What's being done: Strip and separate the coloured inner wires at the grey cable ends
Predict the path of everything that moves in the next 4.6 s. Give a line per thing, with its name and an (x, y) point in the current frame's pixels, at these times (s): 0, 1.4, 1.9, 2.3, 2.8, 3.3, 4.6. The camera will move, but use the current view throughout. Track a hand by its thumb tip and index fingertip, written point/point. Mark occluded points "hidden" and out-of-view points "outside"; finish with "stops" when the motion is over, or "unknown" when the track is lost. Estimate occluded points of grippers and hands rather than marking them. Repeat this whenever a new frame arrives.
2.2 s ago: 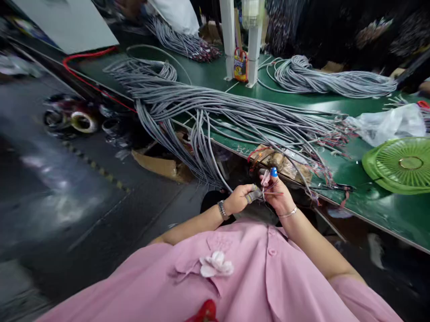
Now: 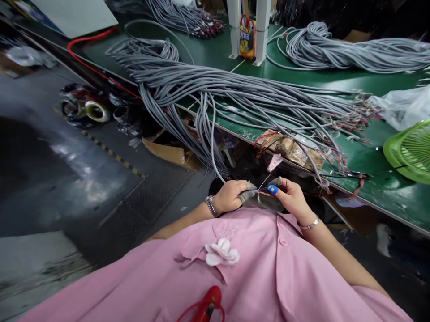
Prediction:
grey multi-core cable: (213, 157) (225, 144) (224, 147) (223, 148) (221, 139) (222, 139) (230, 143)
left hand: (252, 195)/(256, 191) (244, 197)/(244, 202) (250, 202)/(247, 205) (250, 201)/(250, 200) (250, 184)/(249, 183) (263, 173)/(260, 173) (253, 203)/(253, 203)
right hand: (269, 190)/(270, 189) (261, 197)/(252, 197) (268, 189)/(265, 175) (285, 185)/(290, 182) (290, 174)/(280, 181) (284, 158)/(274, 169) (288, 164)/(281, 174)

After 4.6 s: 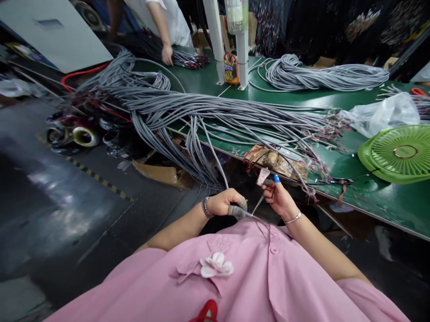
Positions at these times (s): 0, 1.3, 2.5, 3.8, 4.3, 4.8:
grey multi-core cable: hidden hidden (234, 139) (207, 176) (201, 174) (209, 171)
left hand: (244, 219)/(244, 218) (251, 199)/(248, 199) (252, 149)/(258, 143) (256, 255)/(263, 248) (229, 202)/(230, 209) (249, 201)/(245, 205)
right hand: (275, 176)/(270, 186) (273, 171)/(264, 182) (275, 194)/(274, 197) unknown

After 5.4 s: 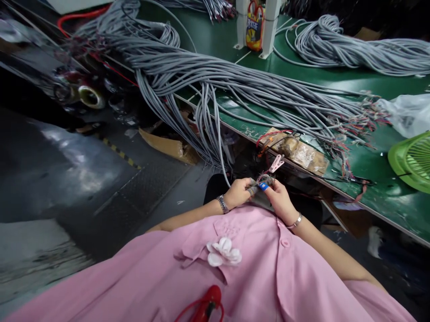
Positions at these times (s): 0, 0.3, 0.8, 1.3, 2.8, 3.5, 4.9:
grey multi-core cable: (221, 152) (220, 150) (220, 149) (220, 150) (212, 155) (219, 153) (219, 141)
left hand: (260, 190)/(257, 190) (258, 190)/(255, 184) (257, 188)/(254, 184) (259, 188)/(255, 185) (246, 195)/(252, 193) (249, 197)/(248, 193) (228, 182)/(230, 182)
right hand: (261, 184)/(262, 184) (261, 185)/(263, 186) (261, 188)/(263, 178) (266, 186)/(270, 182) (271, 201)/(265, 197) (270, 182)/(271, 183) (230, 174)/(239, 169)

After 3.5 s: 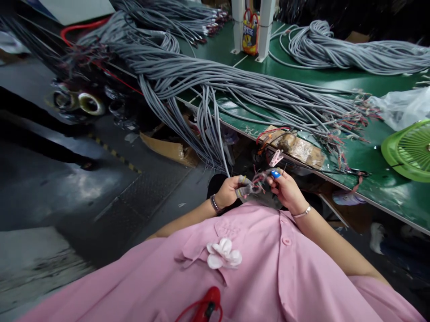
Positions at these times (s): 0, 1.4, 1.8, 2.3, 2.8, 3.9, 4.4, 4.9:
grey multi-core cable: (222, 149) (222, 138) stops
left hand: (251, 190)/(251, 188) (231, 176)/(233, 177) (233, 176)/(235, 178) (233, 176)/(233, 177) (237, 179)/(238, 180) (227, 175)/(229, 179) (226, 172)/(229, 177) (221, 171)/(224, 177)
right hand: (271, 176)/(271, 177) (233, 168)/(241, 165) (237, 169)/(242, 164) (237, 171)/(240, 165) (246, 171)/(245, 163) (232, 168)/(237, 164) (240, 165)/(240, 159) (234, 182)/(235, 178)

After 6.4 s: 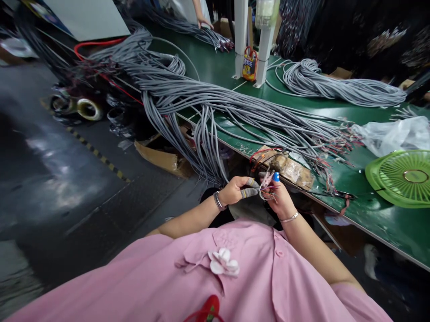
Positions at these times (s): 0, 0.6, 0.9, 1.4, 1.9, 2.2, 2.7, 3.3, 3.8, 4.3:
grey multi-core cable: (218, 158) (220, 159) (219, 162) (217, 161) (219, 159) (220, 161) (219, 162) (215, 171) (217, 165) (219, 160)
left hand: (258, 194)/(259, 191) (258, 199)/(259, 197) (251, 219)/(254, 213) (250, 204)/(252, 199) (257, 196)/(258, 192) (259, 198)/(259, 195) (251, 212)/(251, 209) (246, 211)/(249, 204) (246, 206)/(247, 202) (233, 197)/(236, 198)
right hand: (275, 174)/(267, 185) (279, 173)/(265, 182) (281, 177)/(270, 185) (274, 174)/(268, 181) (276, 175)/(268, 185) (274, 171)/(266, 181) (279, 179)/(264, 187) (260, 205)/(262, 209) (258, 209)/(260, 215) (257, 201)/(257, 189)

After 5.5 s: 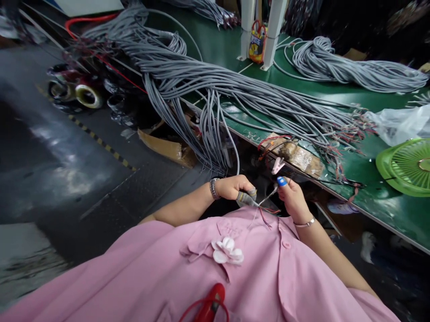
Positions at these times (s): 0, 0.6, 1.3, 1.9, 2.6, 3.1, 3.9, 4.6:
grey multi-core cable: (234, 148) (232, 137) (236, 139) (232, 147) (234, 144) (235, 144) (227, 130) hidden
left hand: (252, 206)/(253, 205) (263, 174)/(262, 174) (269, 177)/(265, 178) (252, 192)/(250, 192) (261, 187)/(260, 184) (264, 189)/(263, 187) (254, 161)/(258, 153) (267, 94)/(264, 98)
right hand: (280, 180)/(281, 187) (286, 161)/(277, 171) (288, 160)/(279, 170) (282, 171)/(274, 178) (287, 162)/(276, 170) (286, 159)/(275, 166) (287, 173)/(281, 178) (277, 184)/(273, 187)

